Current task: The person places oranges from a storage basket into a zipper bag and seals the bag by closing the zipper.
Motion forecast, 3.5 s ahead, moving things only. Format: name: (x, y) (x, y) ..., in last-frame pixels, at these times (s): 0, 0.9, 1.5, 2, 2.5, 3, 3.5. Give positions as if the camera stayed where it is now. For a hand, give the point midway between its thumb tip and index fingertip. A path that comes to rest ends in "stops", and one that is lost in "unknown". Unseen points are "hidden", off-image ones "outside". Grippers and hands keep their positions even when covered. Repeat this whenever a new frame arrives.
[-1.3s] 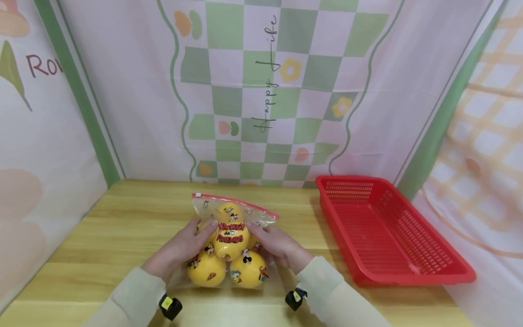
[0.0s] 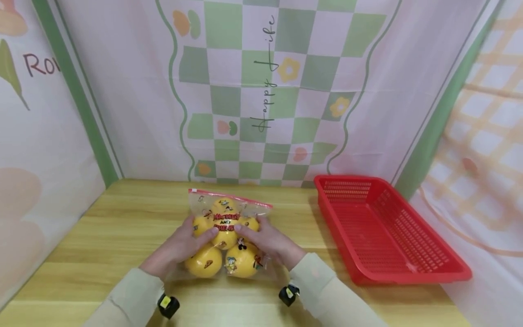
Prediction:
clear zipper bag of oranges: (226, 236) (219, 235) (208, 233) stops
left hand: (218, 219) (208, 222) (204, 201) (197, 193) (195, 202) (194, 202) (194, 210)
right hand: (253, 221) (247, 223) (239, 225) (257, 213) (262, 200) (264, 199) (259, 216)

